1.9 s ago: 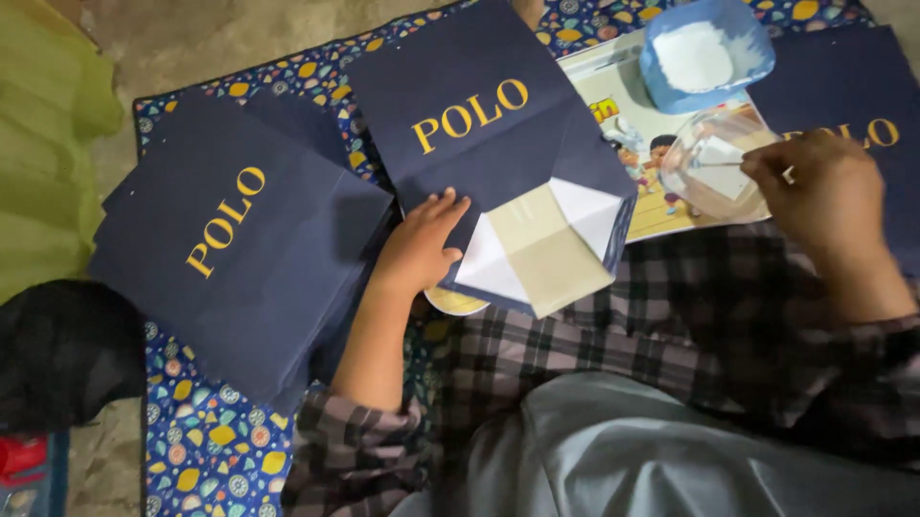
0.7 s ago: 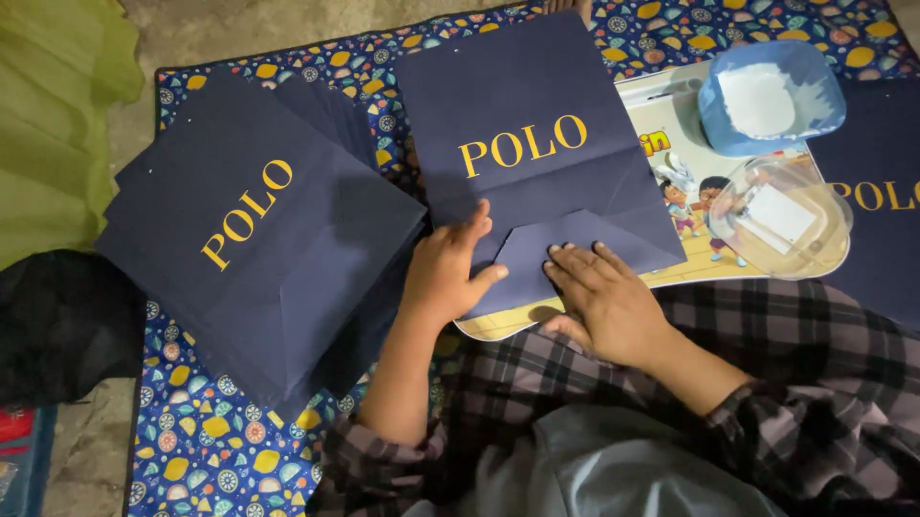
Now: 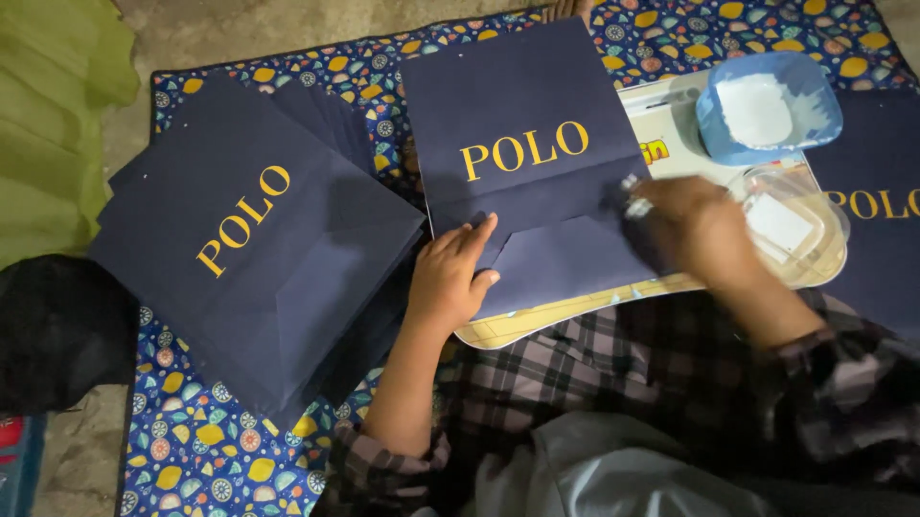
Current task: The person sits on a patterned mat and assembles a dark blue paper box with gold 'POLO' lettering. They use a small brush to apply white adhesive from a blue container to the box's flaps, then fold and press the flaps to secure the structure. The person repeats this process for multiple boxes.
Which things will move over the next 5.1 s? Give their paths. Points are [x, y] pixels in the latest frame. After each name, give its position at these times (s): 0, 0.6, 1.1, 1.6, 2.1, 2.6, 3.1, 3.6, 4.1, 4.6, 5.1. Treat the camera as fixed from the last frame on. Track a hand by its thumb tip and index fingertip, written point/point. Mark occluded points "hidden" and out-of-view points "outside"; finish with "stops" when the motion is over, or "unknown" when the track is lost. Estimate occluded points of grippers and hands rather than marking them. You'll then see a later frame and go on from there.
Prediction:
small crumpled white cloth: [635, 198] [620, 248] [518, 279] [489, 265] [496, 252] [542, 216] [599, 210] [588, 206] [569, 209] [582, 205] [594, 204]
left hand: [495, 274]/[492, 217] [495, 275]/[485, 219] [490, 269]/[484, 212] [473, 258]/[479, 209] [487, 259]/[476, 204] [505, 268]/[503, 219] [501, 264]/[508, 236] [512, 271]/[506, 233] stops
right hand: [658, 220]/[638, 188] [626, 284]/[620, 250] [534, 295]/[518, 284] [508, 277]/[493, 275] [516, 262]/[497, 256] [560, 229]/[544, 224] [615, 225]/[608, 214] [603, 218]/[601, 209] [576, 225]/[568, 221] [597, 221]/[582, 218] [608, 218]/[591, 216]

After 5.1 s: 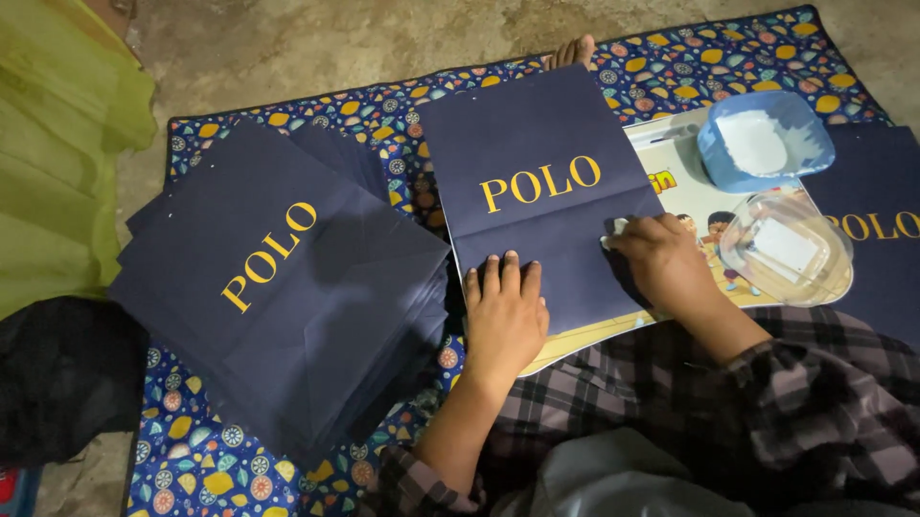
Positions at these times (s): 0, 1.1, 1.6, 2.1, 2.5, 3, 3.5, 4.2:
small crumpled white cloth: [614, 234] [660, 271] [666, 260] [552, 268] [527, 243] [486, 340] [640, 233] [685, 216]
left hand: [542, 303]/[534, 263] [539, 301]/[536, 265] [537, 299]/[534, 266] [495, 291]/[492, 237] [499, 301]/[492, 243] [493, 290]/[477, 233] [526, 305]/[508, 251] [548, 306]/[532, 267]
right hand: [629, 247]/[612, 246] [671, 303]/[655, 282] [683, 277]/[669, 263] [561, 286]/[552, 277] [532, 255]/[528, 251] [502, 358]/[490, 350] [657, 251]/[647, 237] [611, 302]/[612, 245]

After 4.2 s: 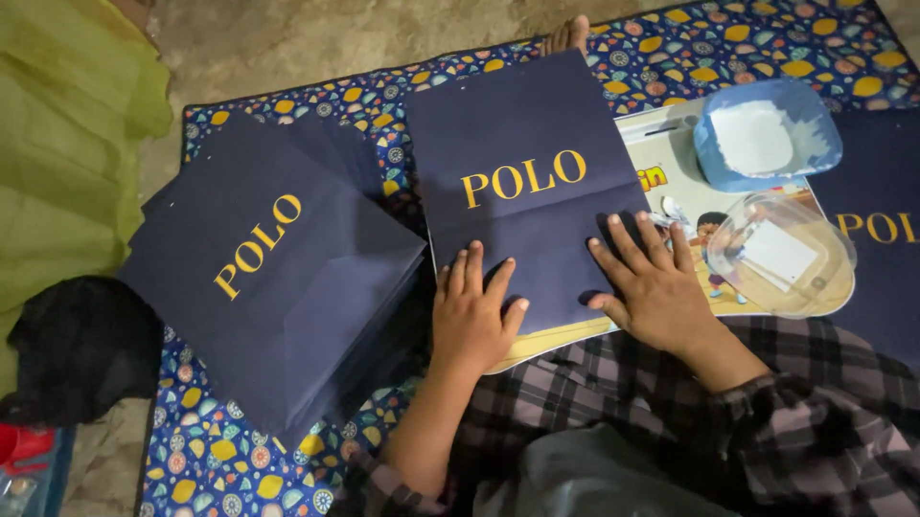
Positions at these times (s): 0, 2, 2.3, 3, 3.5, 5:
dark blue POLO paper bag: [532, 195] [517, 317] [309, 290] [252, 270] [218, 238] [218, 238]
dark blue POLO paper bag: [880, 227] [880, 227] [880, 227] [880, 227] [880, 227] [854, 218]
left hand: [523, 302]/[510, 262] [458, 327]/[419, 276] [315, 372]/[255, 339] [290, 352]/[243, 348] [297, 430]/[258, 397] [903, 309]/[904, 282]

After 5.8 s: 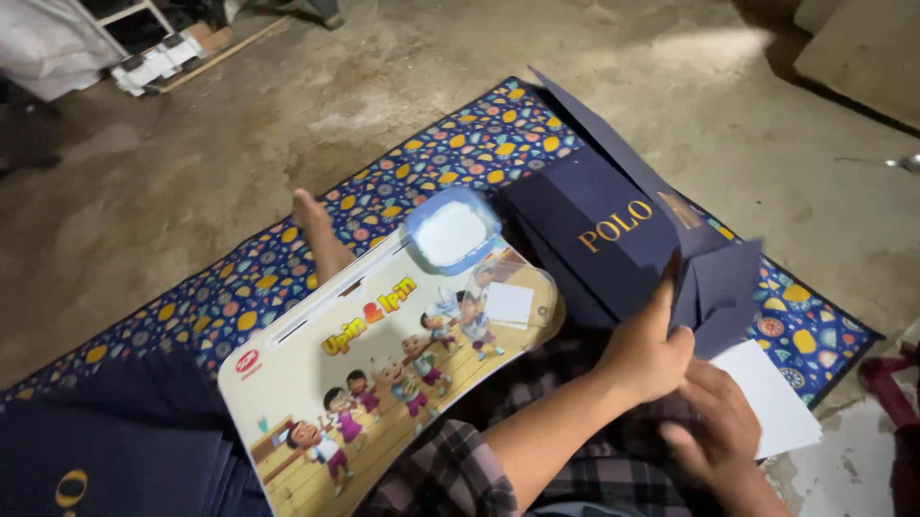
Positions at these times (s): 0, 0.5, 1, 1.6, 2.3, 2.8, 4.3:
dark blue POLO paper bag: [676, 230] [434, 302] [269, 402] [281, 378] [300, 400] stops
left hand: [683, 329]/[673, 252] [366, 475]/[362, 406] [269, 459]/[213, 439] [307, 452]/[296, 450] [318, 414]/[267, 386] [313, 391]/[313, 366] [345, 375]/[330, 355]
right hand: [672, 429]/[675, 379] [602, 341]/[591, 291] [431, 393]/[421, 364] [430, 419]/[420, 367] [424, 426]/[422, 394] [415, 438]/[408, 404] [414, 477]/[400, 441]

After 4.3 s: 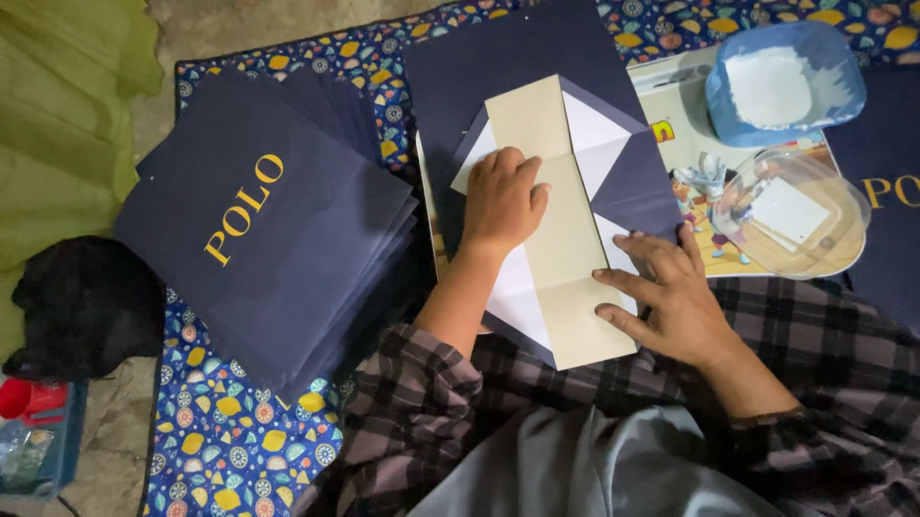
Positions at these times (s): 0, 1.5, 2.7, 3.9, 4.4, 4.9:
small glue brush: hidden hidden hidden [799, 249] [827, 118] [776, 91]
left hand: [544, 188]/[539, 160] [565, 292]/[566, 215] [552, 252]/[515, 205] [473, 257]/[461, 200] [478, 258]/[466, 200] [480, 256]/[470, 199]
right hand: [597, 316]/[599, 277] [594, 313]/[601, 269] [597, 313]/[598, 268] [793, 256]/[808, 242] [856, 129]/[861, 141] [798, 82]/[803, 83]

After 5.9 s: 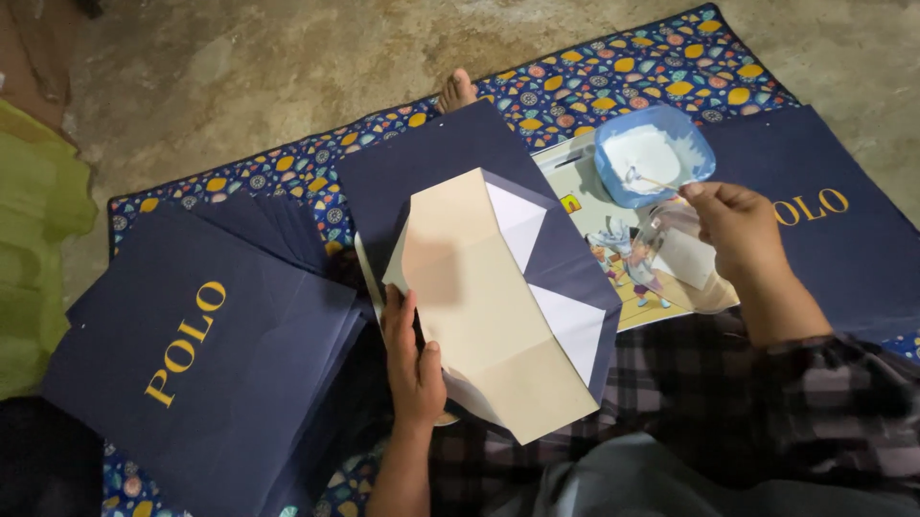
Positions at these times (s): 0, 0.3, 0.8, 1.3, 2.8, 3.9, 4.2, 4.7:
dark blue POLO paper bag: [477, 266] [473, 267] [467, 274] [467, 277] [461, 277] [460, 271] [457, 273] [464, 269]
small glue brush: [661, 184] [528, 277] [451, 293] [469, 332] [490, 266] [491, 254] [523, 325] [444, 277]
right hand: [693, 187]/[685, 192] [559, 274]/[553, 262] [467, 285]/[474, 285] [480, 319]/[494, 317] [511, 255]/[511, 245] [514, 250]/[513, 247] [542, 307]/[543, 310] [463, 279]/[464, 275]

